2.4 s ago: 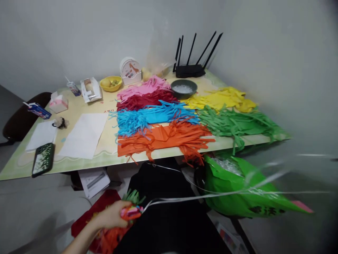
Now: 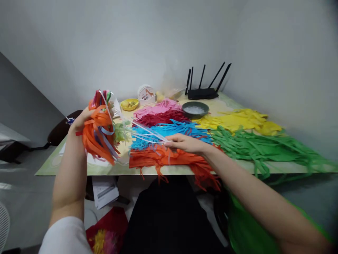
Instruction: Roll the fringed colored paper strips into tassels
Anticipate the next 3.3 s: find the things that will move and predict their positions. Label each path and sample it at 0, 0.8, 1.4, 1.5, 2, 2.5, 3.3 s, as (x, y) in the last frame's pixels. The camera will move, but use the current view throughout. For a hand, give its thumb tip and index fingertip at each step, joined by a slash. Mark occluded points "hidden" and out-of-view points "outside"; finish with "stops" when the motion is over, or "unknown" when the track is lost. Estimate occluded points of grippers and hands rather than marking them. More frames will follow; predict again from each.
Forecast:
multicolored tassel bundle with white ribbon: (100, 129) (145, 140) (149, 140) (147, 139) (138, 141) (125, 135) (127, 131)
right hand: (162, 144)/(167, 151) (163, 126)/(166, 131) (142, 123)/(140, 125) (137, 127)/(135, 125) (129, 135)/(124, 130) (124, 131)/(119, 124) (132, 125)/(134, 116)

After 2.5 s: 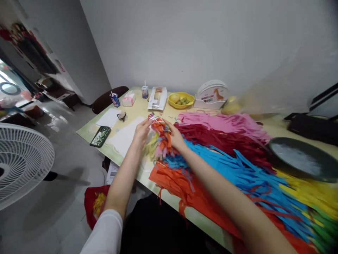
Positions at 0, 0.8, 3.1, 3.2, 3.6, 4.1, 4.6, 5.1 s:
white printed packaging envelope: (112, 173) (120, 175) hidden hidden (201, 189) (217, 207) (213, 208) (203, 212)
left hand: (150, 120)/(148, 120) (115, 171)/(111, 170) (108, 131)/(102, 128) (110, 130)/(104, 128) (181, 154)/(184, 137) (196, 170)/(175, 164) (201, 177)/(190, 162) (187, 159)/(188, 165)
right hand: (161, 132)/(159, 120) (175, 128)/(181, 118) unknown

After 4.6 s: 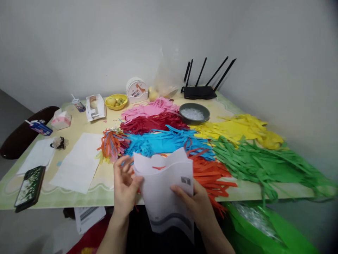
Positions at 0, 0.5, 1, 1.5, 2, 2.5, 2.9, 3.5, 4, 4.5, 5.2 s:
white printed packaging envelope: (166, 194) (163, 202) (161, 200) (166, 190) (162, 166) (153, 167) (155, 195) (160, 195) (159, 196) (158, 201) (157, 215)
left hand: (144, 176)/(135, 166) (131, 164)/(139, 166) (130, 163)/(133, 175) (137, 166)/(140, 170) (138, 165)/(138, 176) (137, 173)/(139, 168) (136, 172)/(127, 161) (134, 172)/(132, 175) (137, 176)/(132, 172) (137, 177)/(132, 179) (136, 186)/(146, 184)
right hand: (170, 185)/(171, 184) (184, 173)/(181, 185) (181, 164)/(179, 174) (187, 153)/(187, 165) (182, 163)/(183, 176) (176, 167)/(176, 160) (174, 171)/(179, 160) (183, 173)/(187, 176) (183, 176)/(185, 169) (181, 179)/(181, 174) (170, 184)/(162, 186)

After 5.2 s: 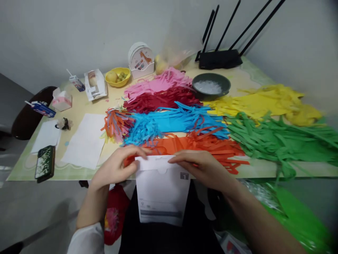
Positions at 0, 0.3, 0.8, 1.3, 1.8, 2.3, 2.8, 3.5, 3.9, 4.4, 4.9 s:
white printed packaging envelope: (162, 189) (159, 191) (159, 189) (163, 189) (162, 179) (160, 178) (151, 192) (153, 184) (159, 150) (143, 150) (135, 154)
left hand: (141, 163)/(151, 161) (154, 164)/(155, 163) (163, 165)/(154, 162) (158, 164)/(164, 164) (150, 172)/(158, 166) (141, 156)/(138, 140) (136, 147)/(138, 155) (154, 161)/(161, 164) (132, 149)/(129, 136) (104, 157)/(96, 150) (96, 163)/(86, 156)
right hand: (177, 161)/(168, 163) (174, 166)/(163, 168) (173, 162)/(163, 165) (174, 158)/(164, 159) (184, 153)/(172, 153) (182, 155)/(171, 151) (180, 159)/(173, 164) (169, 171)/(170, 178) (176, 151)/(179, 149) (184, 140)/(187, 132) (187, 140)/(184, 129)

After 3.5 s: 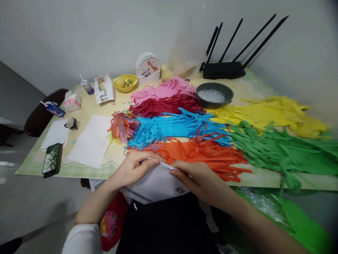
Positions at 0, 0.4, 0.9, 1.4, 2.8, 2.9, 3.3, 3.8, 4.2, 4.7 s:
white printed packaging envelope: (156, 183) (163, 152) (148, 151) (140, 154) (150, 176) (139, 184) (110, 193) (92, 202) (90, 199) (89, 197)
left hand: (158, 161)/(164, 165) (138, 149)/(135, 137) (111, 155)/(103, 148) (103, 160)/(94, 153) (110, 170)/(106, 157) (121, 170)/(119, 160) (98, 177)/(104, 185) (85, 187)/(92, 191) (95, 180)/(98, 185) (92, 180)/(94, 186)
right hand: (171, 172)/(172, 179) (179, 153)/(181, 153) (186, 143)/(190, 137) (189, 143)/(187, 133) (162, 157)/(159, 158) (145, 165)/(144, 165) (119, 174)/(127, 181) (102, 183)/(110, 189) (103, 167)/(97, 167) (98, 166)/(92, 167)

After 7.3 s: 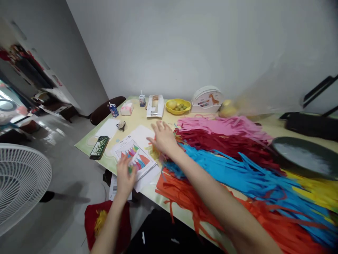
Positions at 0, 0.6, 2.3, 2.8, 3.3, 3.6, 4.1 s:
multicolored tassel bundle with white ribbon: (161, 147) (163, 146) (152, 197) hidden hidden hidden hidden
white printed packaging envelope: (135, 159) (131, 164) (134, 166) (152, 181) (162, 171) (173, 152) (189, 163)
left hand: (134, 168)/(131, 159) (134, 177)/(136, 170) (122, 150)/(123, 148) (134, 151)/(137, 146) (133, 165)/(133, 149) (149, 176)/(146, 164) (177, 198)/(173, 183)
right hand: (147, 144)/(150, 131) (162, 140)/(159, 131) (148, 183)/(141, 179) unknown

